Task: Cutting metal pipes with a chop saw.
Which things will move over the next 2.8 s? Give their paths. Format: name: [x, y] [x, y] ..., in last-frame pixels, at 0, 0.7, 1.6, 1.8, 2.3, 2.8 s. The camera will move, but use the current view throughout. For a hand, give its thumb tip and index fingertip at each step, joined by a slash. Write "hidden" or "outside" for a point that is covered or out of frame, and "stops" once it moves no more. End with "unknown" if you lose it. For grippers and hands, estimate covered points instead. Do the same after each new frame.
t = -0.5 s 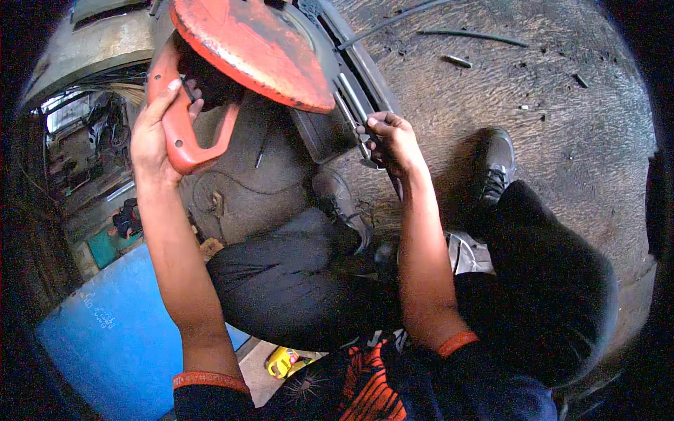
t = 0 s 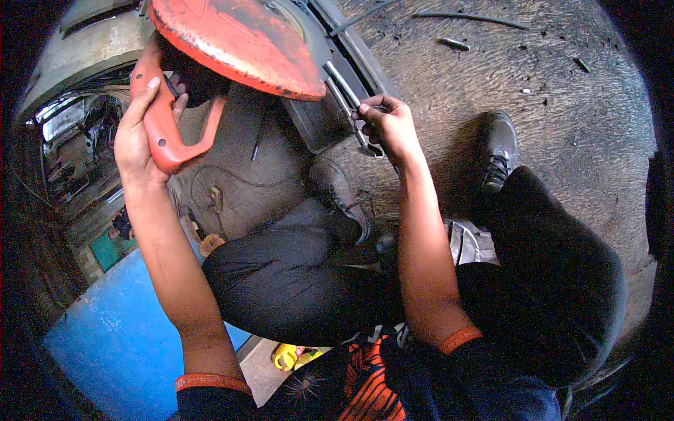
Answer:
short dark metal pipe: [366, 118] [367, 117] [390, 109] [392, 108] [390, 105] [411, 54]
right hand: [362, 108]/[361, 109] [359, 110]/[363, 107] [402, 93]/[371, 96] [408, 96]/[373, 99] [396, 89]/[383, 82] [383, 47]/[386, 37]

